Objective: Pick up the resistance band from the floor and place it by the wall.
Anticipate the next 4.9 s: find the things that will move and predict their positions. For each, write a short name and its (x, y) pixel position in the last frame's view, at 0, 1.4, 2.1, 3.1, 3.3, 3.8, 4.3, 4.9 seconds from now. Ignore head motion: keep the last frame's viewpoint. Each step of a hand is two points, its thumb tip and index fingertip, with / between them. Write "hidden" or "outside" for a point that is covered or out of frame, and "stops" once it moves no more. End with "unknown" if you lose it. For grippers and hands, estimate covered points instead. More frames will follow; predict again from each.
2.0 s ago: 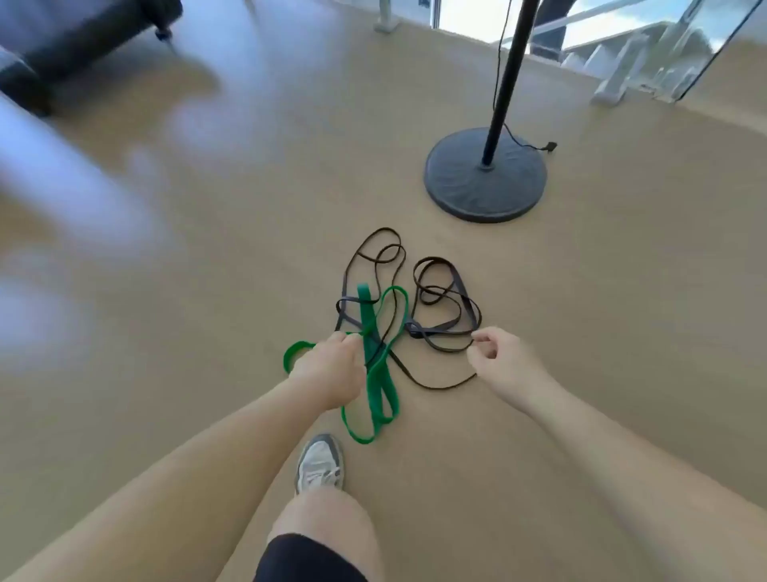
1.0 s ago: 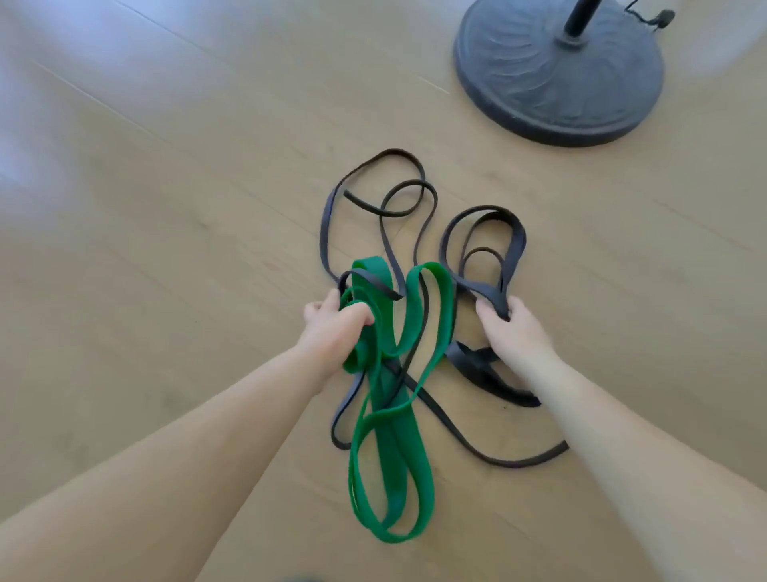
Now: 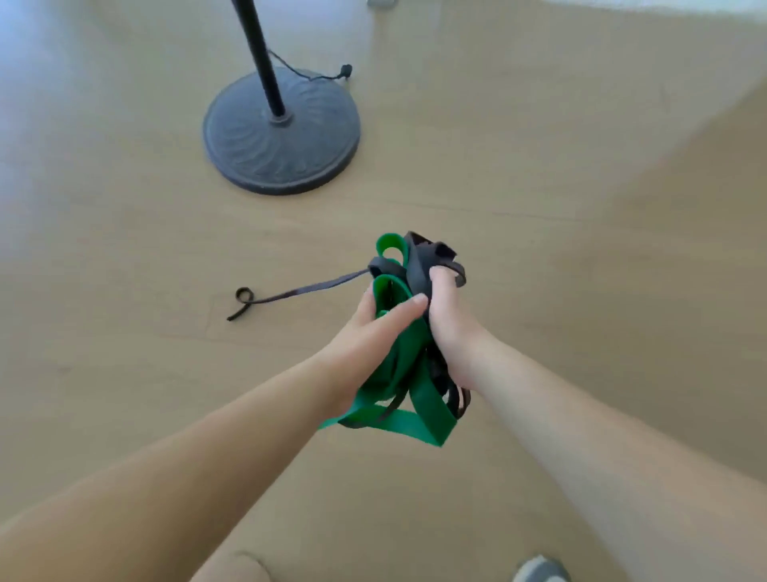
green resistance band: (401, 358) hidden hidden outside outside outside outside outside
wide black resistance band: (429, 282) hidden outside outside outside outside outside outside
thin black resistance band: (360, 274) hidden hidden outside outside outside outside outside

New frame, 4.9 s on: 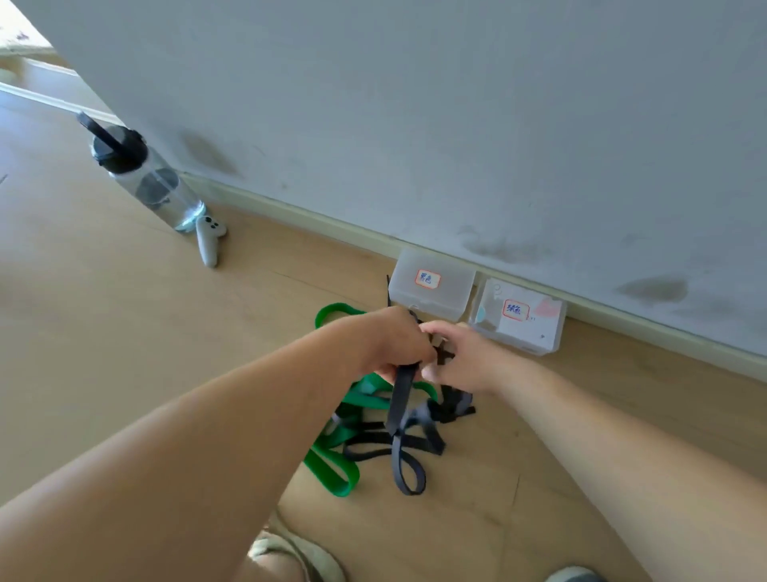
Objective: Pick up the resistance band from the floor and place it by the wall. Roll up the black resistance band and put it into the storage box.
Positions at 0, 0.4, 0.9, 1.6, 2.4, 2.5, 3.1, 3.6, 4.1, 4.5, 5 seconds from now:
wide black resistance band: (411, 402) (458, 327) (411, 299) (445, 317) (574, 237) (569, 264) (557, 232) (554, 229) (363, 434) (484, 302) (563, 263)
left hand: (424, 359)/(420, 363) (423, 424)/(438, 409) (359, 155)/(383, 181) (415, 185)/(416, 201) (465, 401)/(428, 410) (459, 366)/(413, 391) (594, 293)/(546, 299) (557, 265)/(530, 311) (508, 262)/(505, 319) (448, 305)/(395, 363) (533, 252)/(479, 321)
right hand: (421, 367)/(411, 346) (516, 219)/(478, 215) (385, 359)/(373, 376) (441, 248)/(408, 349) unknown

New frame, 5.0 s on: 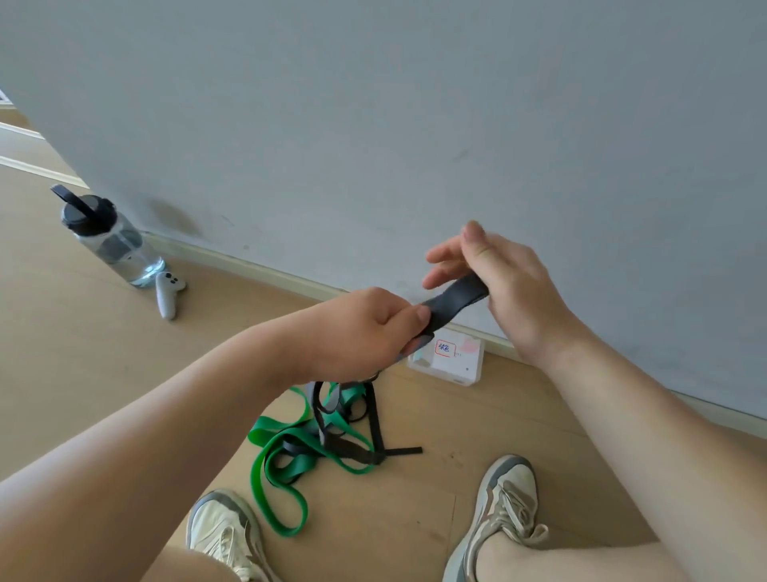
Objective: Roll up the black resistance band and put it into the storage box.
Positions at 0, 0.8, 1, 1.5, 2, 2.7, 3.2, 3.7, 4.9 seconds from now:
wide black resistance band: (437, 314) (411, 319) (412, 295) (412, 314) (406, 297) (414, 334) (433, 304) (421, 331) (406, 327)
left hand: (423, 309)/(393, 349) (403, 360)/(376, 372) (389, 320)/(364, 337) (431, 314)/(408, 336) (386, 340)/(357, 341) (424, 291)/(413, 323) (403, 315)/(396, 347) (426, 297)/(418, 323) (398, 359)/(364, 346)
right hand: (471, 224)/(432, 259) (462, 246)/(508, 278) (487, 245)/(523, 288) (422, 248)/(393, 288) (475, 248)/(519, 285) (430, 239)/(397, 299) (457, 235)/(501, 291) (421, 246)/(435, 317) (412, 287)/(462, 315)

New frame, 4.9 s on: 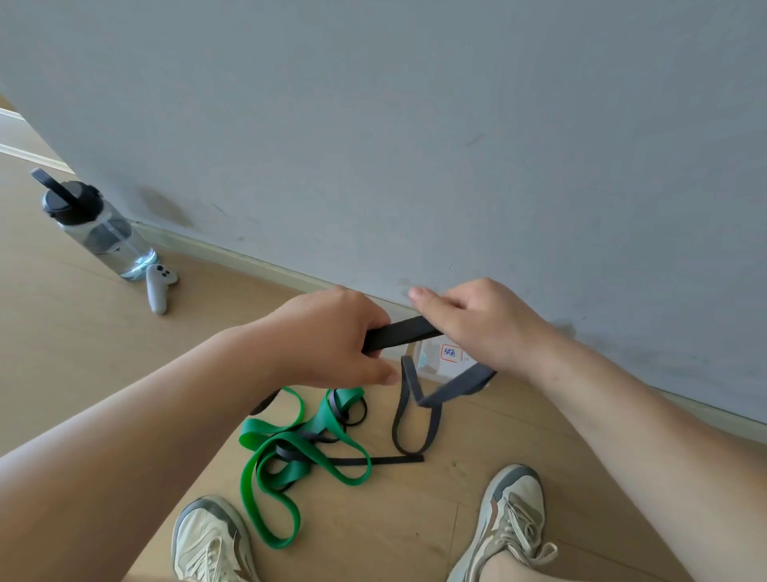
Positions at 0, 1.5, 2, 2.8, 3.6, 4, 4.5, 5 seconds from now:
wide black resistance band: (407, 334) (442, 321) (456, 329) (425, 344) (419, 324) (417, 311) (424, 320) (420, 290)
left hand: (398, 369)/(360, 354) (445, 341)/(428, 376) (430, 322)/(421, 354) (398, 358)/(375, 373) (377, 340)/(389, 309) (379, 327)/(374, 314) (351, 272)/(338, 268) (356, 252)/(348, 275)
right hand: (415, 289)/(472, 322) (452, 268)/(502, 313) (454, 274)/(444, 339) (431, 301)/(480, 348) (438, 312)/(453, 355) (445, 309)/(479, 346) (429, 303)/(467, 347) (440, 276)/(465, 335)

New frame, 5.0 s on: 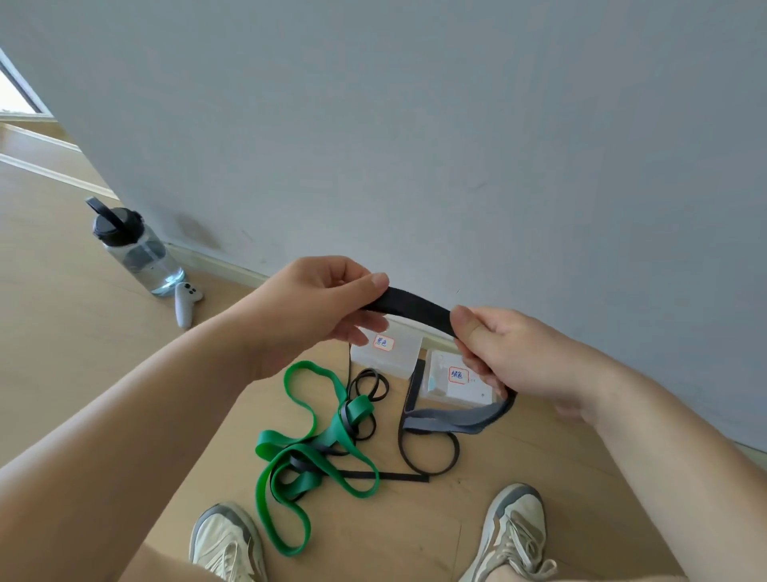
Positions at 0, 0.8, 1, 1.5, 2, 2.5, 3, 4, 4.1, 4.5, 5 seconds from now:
wide black resistance band: (431, 316) (421, 304) (436, 315) (441, 310) (435, 304) (433, 309) (440, 335) (439, 327) (436, 334) stops
left hand: (380, 283)/(372, 302) (409, 280)/(403, 282) (415, 296)/(410, 298) (424, 307)/(425, 314) (417, 306)/(427, 294) (419, 318)/(430, 293) (429, 310)/(429, 322) (429, 338)/(445, 309) (429, 344)/(449, 321) (431, 350)/(439, 346) (425, 340)/(434, 335)
right hand: (449, 305)/(469, 355) (418, 303)/(413, 319) (421, 312)/(430, 338) (453, 299)/(456, 334) (432, 309)/(416, 326) (439, 306)/(433, 343) (439, 316)/(461, 361) (437, 324)/(444, 365) (435, 331)/(446, 369) (435, 343)/(439, 377) (435, 347)/(444, 370)

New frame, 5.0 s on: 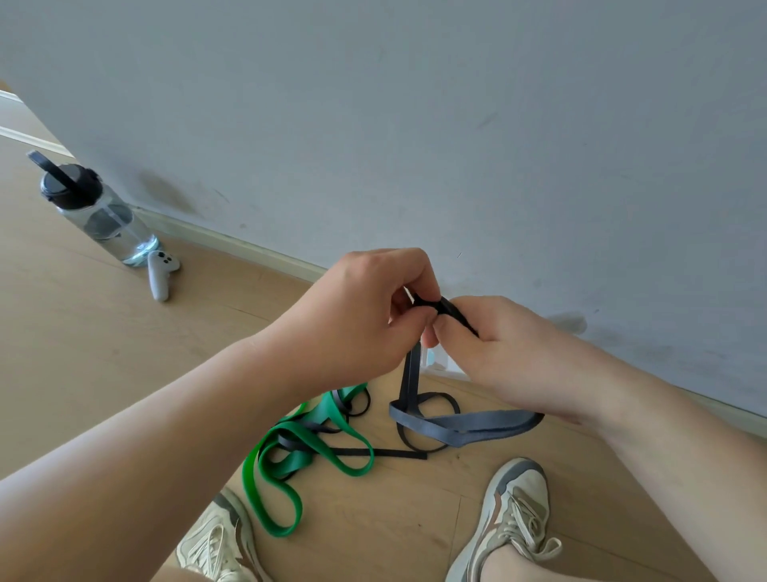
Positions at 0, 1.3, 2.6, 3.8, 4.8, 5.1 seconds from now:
wide black resistance band: (437, 308) (455, 303) (457, 323) (450, 306) (443, 287) (456, 299)
left hand: (420, 311)/(432, 304) (451, 314)/(444, 273) (444, 314)/(457, 285) (436, 278)/(429, 320) (419, 273)/(440, 315) (450, 271)/(433, 328)
right hand: (433, 318)/(444, 346) (454, 280)/(463, 318) (444, 295)/(416, 318) (430, 303)/(432, 315) (435, 297)/(427, 302) (434, 299)/(424, 312)

